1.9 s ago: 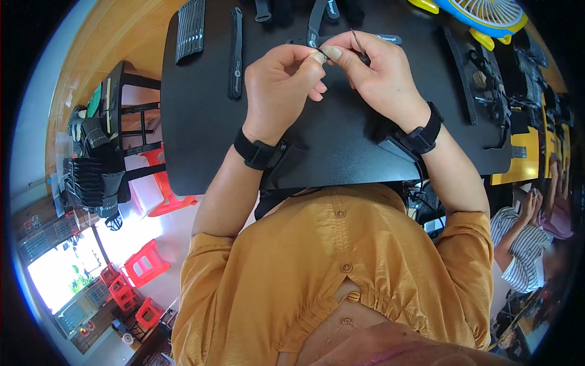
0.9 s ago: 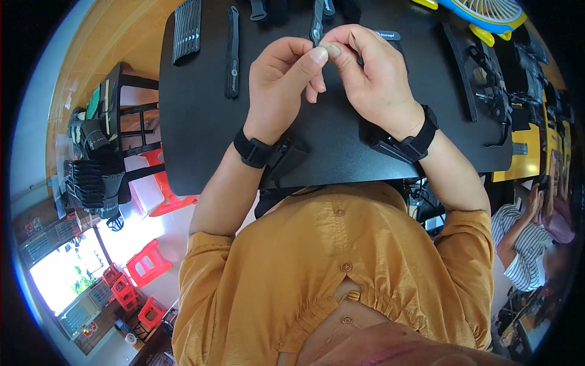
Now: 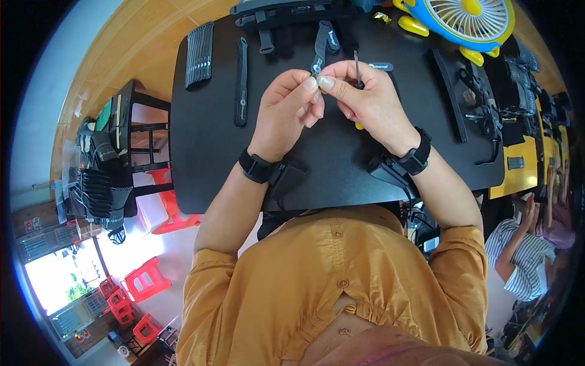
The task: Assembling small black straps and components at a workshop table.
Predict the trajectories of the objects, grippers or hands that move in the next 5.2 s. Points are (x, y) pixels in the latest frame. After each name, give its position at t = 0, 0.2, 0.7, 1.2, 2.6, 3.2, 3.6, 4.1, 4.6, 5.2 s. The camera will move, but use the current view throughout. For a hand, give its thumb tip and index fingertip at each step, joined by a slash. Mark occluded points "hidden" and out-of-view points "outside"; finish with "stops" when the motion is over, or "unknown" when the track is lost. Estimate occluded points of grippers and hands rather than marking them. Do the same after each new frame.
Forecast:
yellow-handled metal pick tool: (360, 86) (360, 86) (363, 50) hidden hidden (375, 199) (376, 199) (372, 194) (383, 184) (395, 171)
black strap with white logo: (321, 46) (323, 44) (321, 46) (337, 56) (367, 145) (359, 146) (355, 138) (339, 142) (354, 128) (326, 158)
left hand: (308, 81)/(314, 83) (308, 79)/(314, 80) (322, 83)/(323, 87) (342, 96)/(337, 98) (358, 148)/(356, 154) (325, 181)/(332, 181) (324, 187)/(331, 184) (337, 185)/(337, 188) (341, 178)/(337, 185) (346, 185)/(341, 189)
right hand: (325, 80)/(319, 79) (326, 78)/(322, 77) (342, 49)/(339, 45) (345, 32)/(334, 23) (355, 161)/(373, 154) (338, 194)/(340, 174) (341, 191)/(339, 176) (349, 180)/(350, 176) (351, 181)/(352, 179) (379, 151)/(371, 151)

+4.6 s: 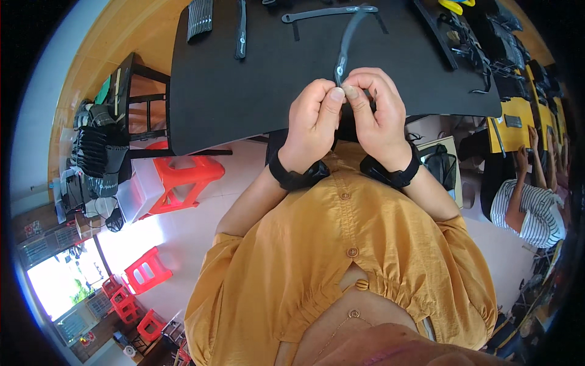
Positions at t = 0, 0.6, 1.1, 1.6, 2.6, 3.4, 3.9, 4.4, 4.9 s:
yellow-handled metal pick tool: (382, 93) (392, 82) (411, 71) (430, 60) (414, 80) (400, 69) (422, 39) (406, 24) (406, 23)
black strap with white logo: hidden (361, 73) (364, 82) (387, 52) (373, 73) (330, 88) (346, 41) (332, 24) (333, 25)
black strap with white logo: (346, 41) (323, 75) (319, 56) (364, 78) (352, 67) (309, 51) (289, 30) (282, 17) (275, 22)
left hand: (340, 94)/(337, 105) (345, 100)/(342, 106) (347, 96)/(346, 106) (349, 114)/(357, 113) (366, 88)/(371, 103) (330, 53)/(345, 58) (310, 48)/(312, 50) (291, 25)/(287, 34) (288, 30)/(281, 38)
right hand: (350, 88)/(351, 85) (373, 62)/(365, 66) (355, 87)/(352, 70) (411, 30)/(400, 39) (414, 43)/(400, 49) (382, 44)/(362, 52) (390, 26)/(393, 35) (379, 19)/(384, 26) (382, 20)/(386, 26)

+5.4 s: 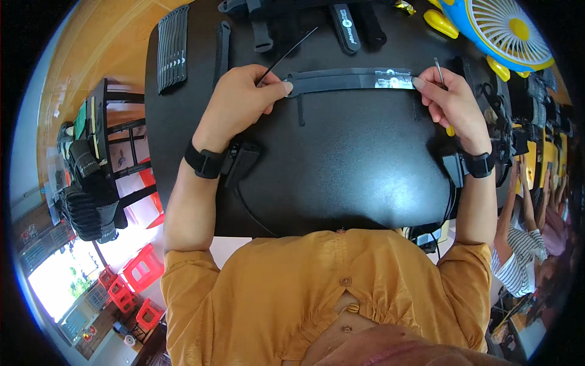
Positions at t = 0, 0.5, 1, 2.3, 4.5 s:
black strap with white logo: (352, 82) (350, 88) (355, 101) (350, 81) (351, 77)
black strap with white logo: (272, 67) (276, 69) (284, 86) (277, 69) (270, 66)
left hand: (288, 86)/(276, 90) (286, 92)/(276, 97) (287, 99)/(288, 89) (287, 85)/(276, 90) (281, 78)/(269, 89)
right hand: (418, 81)/(420, 88) (415, 87)/(417, 93) (420, 95)/(422, 90) (418, 82)/(419, 88) (425, 75)/(423, 79)

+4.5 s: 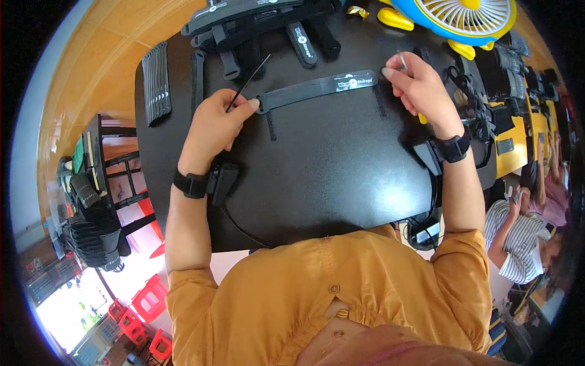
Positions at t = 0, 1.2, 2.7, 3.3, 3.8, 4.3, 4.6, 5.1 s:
yellow-handled metal pick tool: (411, 84) hidden (403, 86) (413, 88) (372, 108) (389, 89) (400, 73) (399, 72)
black strap with white logo: (239, 91) (301, 108) (317, 95) stops
left hand: (253, 101)/(245, 112) (253, 101)/(256, 109) (263, 108)/(253, 120) (253, 102)/(243, 111) (328, 148)/(323, 102) (280, 140)/(249, 96) (256, 100)/(234, 72) (251, 25)/(239, 11)
right hand: (387, 72)/(388, 77) (365, 115)/(370, 123) (377, 82)/(384, 91) (389, 73)/(390, 81) (365, 110)/(353, 94) (375, 84)/(367, 74) (387, 66)/(383, 61) (384, 68)/(383, 62)

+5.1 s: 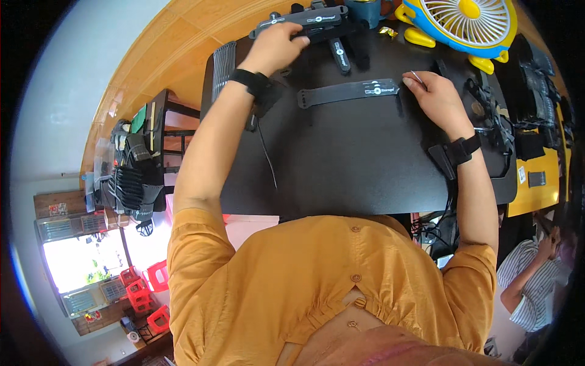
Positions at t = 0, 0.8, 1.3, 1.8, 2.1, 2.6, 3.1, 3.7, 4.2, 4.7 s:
yellow-handled metal pick tool: (423, 84) (423, 83) (395, 99) (353, 124) (355, 126) (337, 108) (336, 110) (336, 109) (342, 104) hidden
stack of black straps: (256, 89) (254, 100) (275, 81) (277, 67) (267, 68) (269, 71) (273, 71) (274, 72) (272, 77) (259, 85)
black strap with white logo: hidden hidden hidden hidden hidden hidden hidden hidden (343, 98) (336, 113)
left hand: (304, 38)/(296, 27) (259, 97)/(257, 103) (296, 82)/(300, 77) (319, 106)/(333, 93) (311, 97)/(323, 84) (299, 83)/(320, 76) (303, 84)/(322, 78) (302, 84)/(321, 78) (308, 86)/(322, 82) (318, 92)/(319, 102)
right hand: (409, 80)/(411, 76) (410, 80)/(410, 76) (328, 121)/(324, 105) (328, 108)/(322, 117) (334, 102)/(326, 112) (336, 109)/(335, 115) (336, 113)/(334, 109) (339, 113)/(334, 105) (344, 108)/(336, 98) (345, 106)/(322, 88)

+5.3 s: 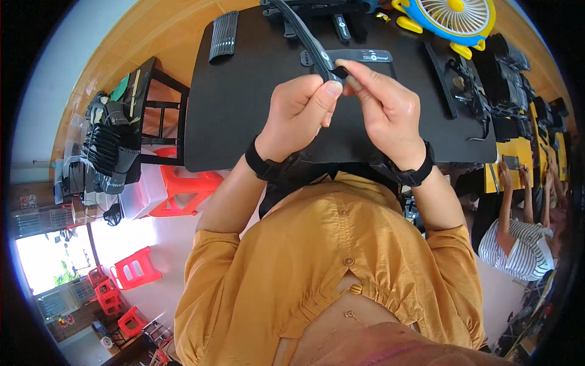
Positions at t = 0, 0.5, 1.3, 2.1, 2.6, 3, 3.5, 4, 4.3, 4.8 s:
yellow-handled metal pick tool: hidden (368, 101) (427, 121) (383, 138) (430, 112) (388, 139) (475, 116) (394, 133) (402, 116) (420, 73)
stack of black straps: (306, 38) (321, 71) (394, 97) (358, 108) (359, 142) (339, 127) (284, 133) (327, 119) (332, 105) (295, 58)
black strap with white logo: (340, 72) (345, 108) (416, 93) (359, 126) (399, 112) (367, 126) (458, 72) (355, 131) (344, 118) (348, 69)
left hand: (335, 86)/(331, 110) (336, 121)/(329, 148) outside (357, 124)/(368, 122) (344, 170)/(351, 161) (356, 129)/(365, 128) (299, 132)/(308, 148) (345, 128)/(343, 131) (340, 118)/(333, 116) (307, 71)/(300, 76)
right hand: (359, 86)/(342, 64) (352, 100)/(346, 97) (449, 84)/(431, 84) (370, 130)/(367, 123) (424, 85)/(411, 86) (384, 110)/(371, 117) (498, 97)/(482, 85) (364, 138)/(359, 127) (381, 114)/(375, 109) (396, 66)/(400, 74)

